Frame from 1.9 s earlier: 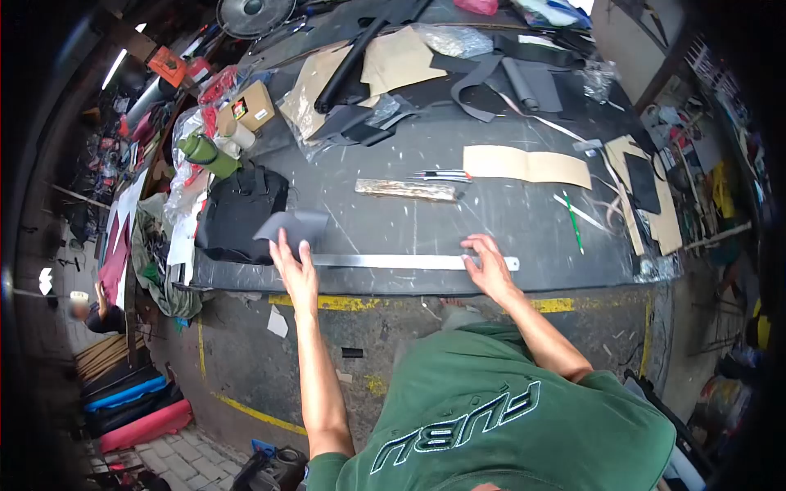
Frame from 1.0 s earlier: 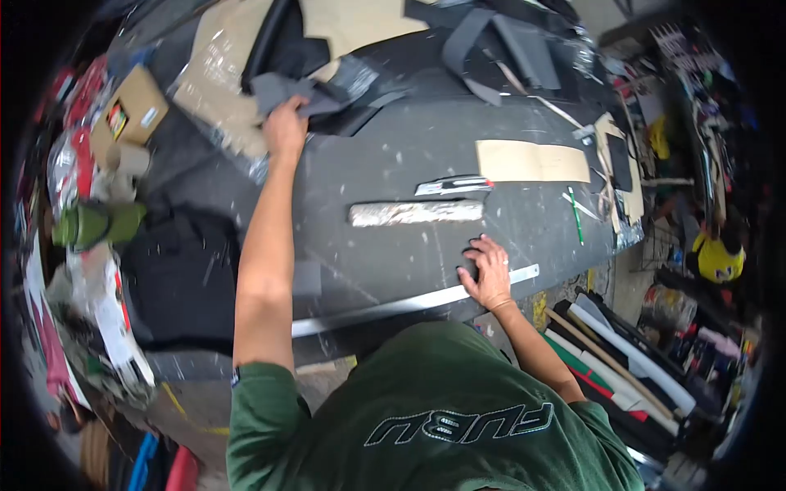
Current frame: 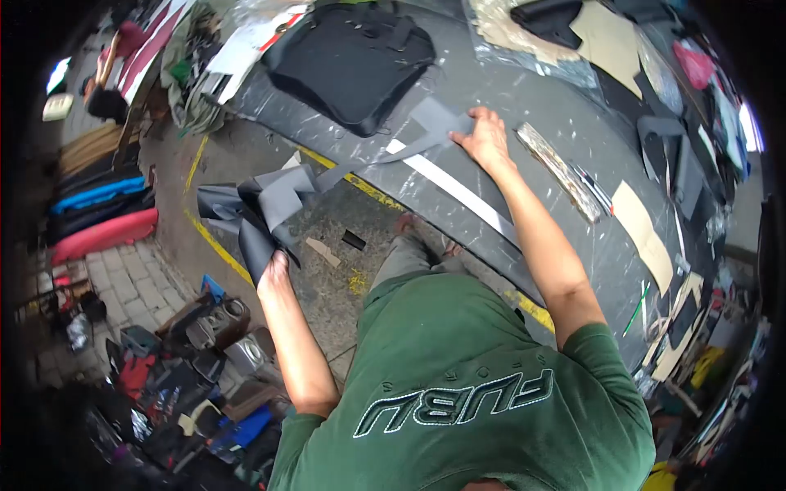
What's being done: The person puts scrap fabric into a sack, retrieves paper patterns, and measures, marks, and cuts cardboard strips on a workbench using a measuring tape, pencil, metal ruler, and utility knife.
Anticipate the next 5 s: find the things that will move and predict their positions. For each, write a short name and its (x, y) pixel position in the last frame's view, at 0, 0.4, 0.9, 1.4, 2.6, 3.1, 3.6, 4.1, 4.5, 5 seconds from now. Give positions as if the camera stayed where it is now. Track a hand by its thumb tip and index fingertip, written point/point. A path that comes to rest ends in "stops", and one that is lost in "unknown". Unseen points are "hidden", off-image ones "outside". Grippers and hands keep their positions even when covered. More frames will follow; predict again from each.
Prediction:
bunch of dark fabric scraps: (255, 215) (225, 259) (240, 247) (253, 234) (298, 209) (306, 211) (289, 211) (245, 221) (175, 192) (127, 87)
long gray fabric strip: (391, 156) (395, 175) (428, 161) (323, 182) (498, 229) (498, 222) (476, 161) (483, 163) (383, 66) (187, 46)
small gray fabric rectangle: (435, 117) (435, 117) (435, 117) (435, 117) (435, 117) (435, 117) (439, 118) (445, 117) outside (159, 18)
left hand: (248, 205)/(252, 192) (228, 262)/(231, 249) (229, 243)/(236, 233) (258, 223)/(263, 211) (309, 198)/(316, 194) (315, 200)/(320, 194) (289, 194)/(297, 185) (232, 219)/(241, 212) (167, 187)/(172, 182) (124, 86)/(123, 80)
right hand: (456, 131)/(469, 115) (461, 128)/(472, 111) (466, 131)/(475, 124) (326, 184)/(326, 176) (457, 207)/(470, 190) (465, 209)/(474, 198) (450, 114)/(454, 107) (452, 110)/(456, 105) (364, 18)/(378, 7) (163, 15)/(170, 7)

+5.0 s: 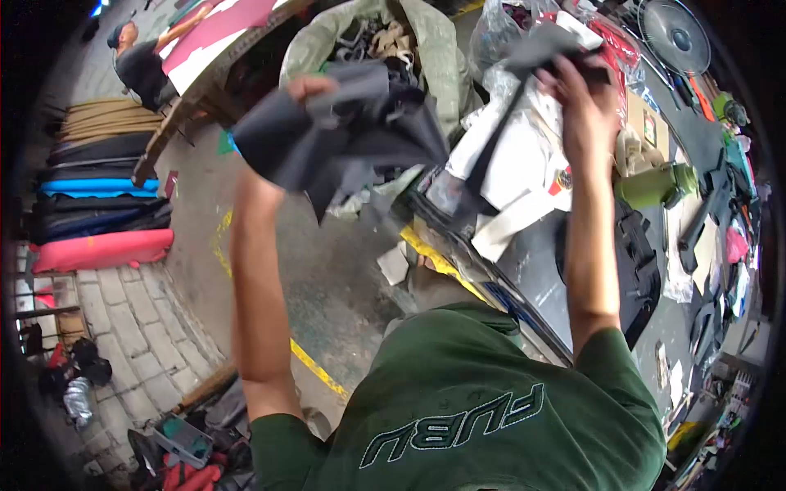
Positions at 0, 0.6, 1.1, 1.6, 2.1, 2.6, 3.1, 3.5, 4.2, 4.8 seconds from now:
bunch of dark fabric scraps: (344, 129) (360, 86) (358, 93) (367, 55) hidden hidden hidden hidden hidden hidden
long gray fabric strip: (497, 133) (407, 130) hidden hidden hidden hidden hidden hidden hidden hidden
left hand: (331, 117)/(330, 92) (385, 120)/(387, 88) (373, 139)/(388, 128) (391, 41)/(401, 43) (364, 28)/(370, 27) (413, 259)/(428, 256) unknown
right hand: (562, 61)/(572, 56) (394, 207)/(405, 219) (381, 136)/(380, 147) (419, 74)/(425, 97) (417, 54)/(427, 63) (510, 288)/(504, 275) unknown

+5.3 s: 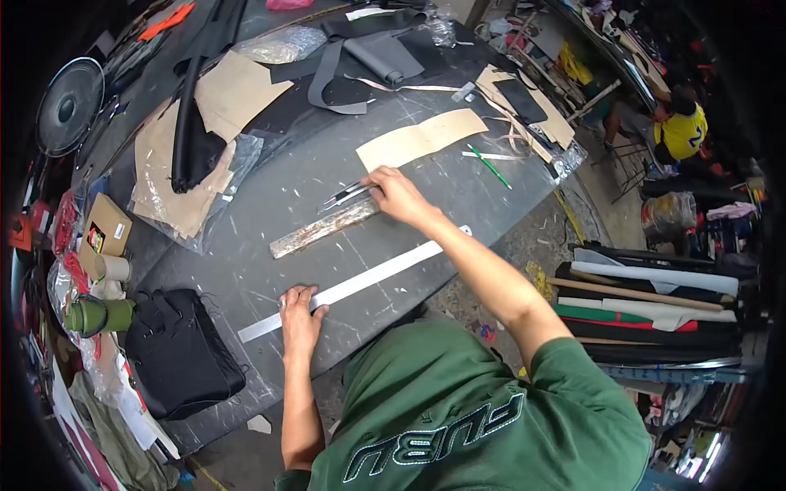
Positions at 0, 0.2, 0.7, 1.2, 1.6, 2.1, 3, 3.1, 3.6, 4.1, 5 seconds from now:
long metal ruler: (359, 282) (358, 286) (361, 290) (363, 289) (368, 276) (393, 125) (412, 101) stops
utility knife: (348, 194) (339, 196) (327, 197) (348, 217) (479, 180) (512, 181) (553, 201) (565, 232) (581, 279) (589, 308) (538, 253)
worn metal weight bar: (324, 228) (324, 228) (324, 228) (332, 229) (453, 190) (483, 182) (504, 186) (507, 190) (494, 183) stops
left hand: (323, 310)/(312, 290) (320, 311)/(311, 292) (324, 311)/(314, 299) (331, 314)/(320, 304) (328, 291)/(322, 291) (402, 142)/(381, 132) (485, 174)/(481, 166) (503, 183)/(500, 175) (580, 268)/(579, 264) (587, 280)/(584, 270) (438, 210)/(422, 193)
right hand: (375, 189)/(368, 184) (361, 182)/(349, 175) (347, 203)/(338, 188) (368, 230)/(364, 211) (485, 203)/(487, 183) (511, 198)/(517, 182) (551, 208)/(549, 203) (558, 235)/(557, 236) (506, 379)/(502, 390) (575, 311)/(576, 316) (528, 264)/(531, 271)

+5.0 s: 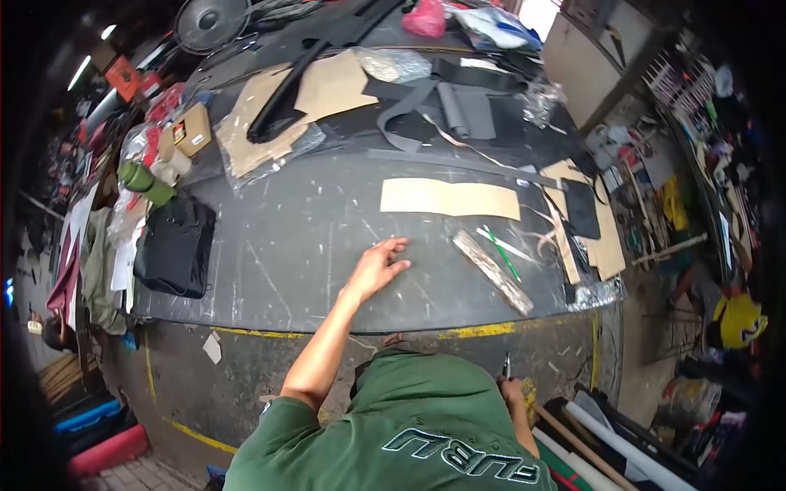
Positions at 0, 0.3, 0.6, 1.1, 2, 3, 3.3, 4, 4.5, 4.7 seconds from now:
utility knife: (507, 367) (496, 370) (495, 386) (481, 426) (520, 436) (570, 426) (589, 425) (676, 418) (705, 394) (715, 385)
curved tan paper pattern strip: (451, 199) (451, 199) (451, 199) (453, 206) (604, 371) (658, 366) (675, 377) (704, 384) (733, 385) (734, 388)
left hand: (406, 264)/(403, 242) (411, 240)/(411, 219) (431, 216)/(432, 188) (437, 212)/(445, 177) (620, 369)/(620, 362) (679, 359)/(673, 358) (691, 372)/(687, 370) (716, 374)/(713, 374) (743, 378)/(741, 378) unknown
right hand: (497, 373)/(497, 381) (487, 378)/(488, 385) (481, 392)/(483, 399) (474, 424)/(470, 430) (518, 432)/(510, 437) (571, 421)/(562, 424) (589, 422)/(584, 426) (675, 415)/(674, 417) (684, 423)/(683, 425) (689, 427)/(688, 429)

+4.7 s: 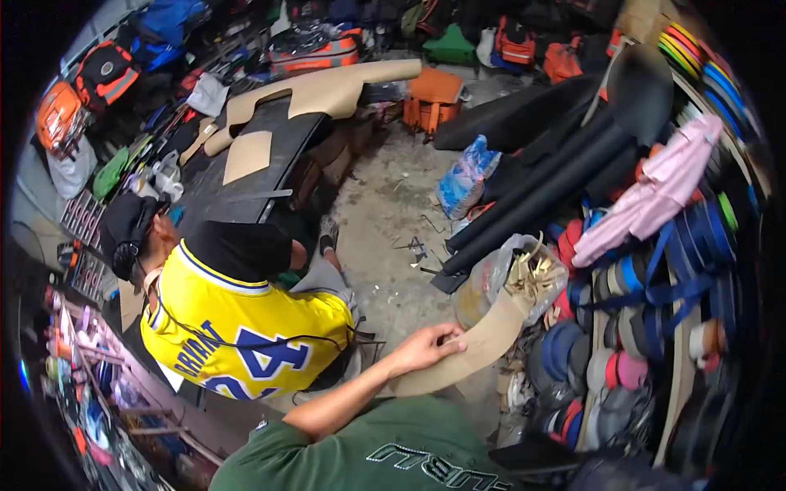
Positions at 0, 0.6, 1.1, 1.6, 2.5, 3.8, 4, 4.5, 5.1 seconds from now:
utility knife: (441, 359) (456, 226) (396, 105) (364, 62) (260, 74) (227, 119) (232, 121) (279, 97) (335, 119)
curved tan paper pattern strip: (473, 346) (394, 104) (375, 99) (355, 72) (246, 81) hidden hidden (205, 98) (338, 58)
large tan cardboard sheet: (317, 90) (317, 90) (317, 90) (317, 90) (282, 95) (286, 108) (285, 106) (301, 111) (301, 111)
wide tan cardboard piece: hidden hidden hidden hidden hidden (231, 141) (230, 140) (208, 96) (318, 65)
left hand: (462, 349)/(459, 345) (385, 109)/(384, 107) (365, 102)/(365, 101) (262, 109)/(267, 109) (219, 147)/(226, 145) (226, 124)/(223, 128) (224, 124)/(222, 128) (202, 94)/(196, 101) (340, 51)/(338, 58)
right hand: (467, 447)/(467, 453) (450, 228)/(455, 235) (384, 112)/(388, 115) (357, 68)/(360, 67) (253, 73)/(256, 74) (228, 119)/(231, 119) (233, 120)/(237, 120) (281, 96)/(286, 97) (340, 114)/(338, 118)

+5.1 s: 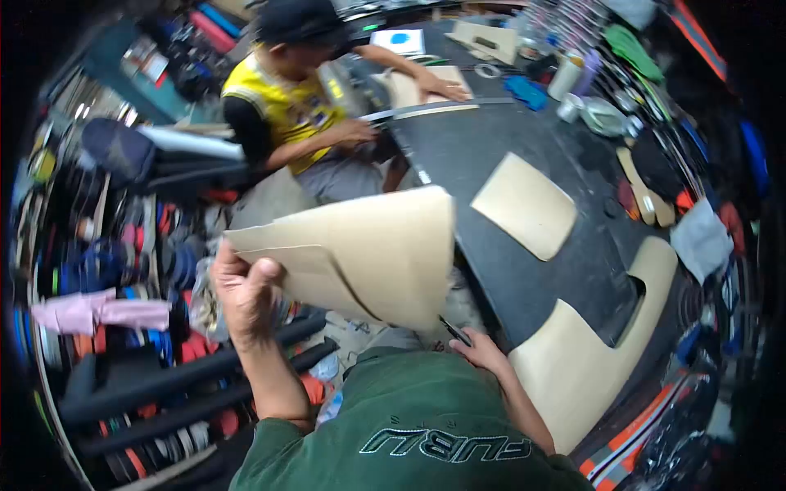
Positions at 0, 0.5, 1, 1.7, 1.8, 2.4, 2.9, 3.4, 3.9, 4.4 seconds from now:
utility knife: (456, 331) (269, 282) (228, 228) (242, 157) (250, 153) (267, 129) (308, 83) (318, 131) (348, 76) (391, 96)
curved tan paper pattern strip: (301, 276) (154, 343) (147, 281) (146, 162) (151, 153) (171, 98) (222, 57) (277, 45) (311, 39) (339, 45)
wide tan cardboard piece: (368, 255) (160, 324) (153, 272) (157, 156) (158, 148) (175, 97) (225, 58) (278, 45) (312, 39) (340, 46)
left hand: (269, 264)/(260, 237) (138, 336)/(134, 337) (144, 276)/(138, 276) (144, 161)/(142, 161) (147, 152)/(145, 152) (173, 92)/(172, 93) (227, 52)/(227, 53) (281, 41)/(282, 39) (308, 38)/(311, 34) (330, 38)/(333, 34)
right hand: (450, 341)/(458, 341) (270, 291)/(280, 283) (227, 233)/(234, 234) (240, 160)/(246, 162) (247, 158)/(253, 160) (262, 133)/(265, 137) (303, 85)/(305, 89) (314, 131)/(313, 134) (343, 75)/(345, 80) (388, 95)/(392, 100)

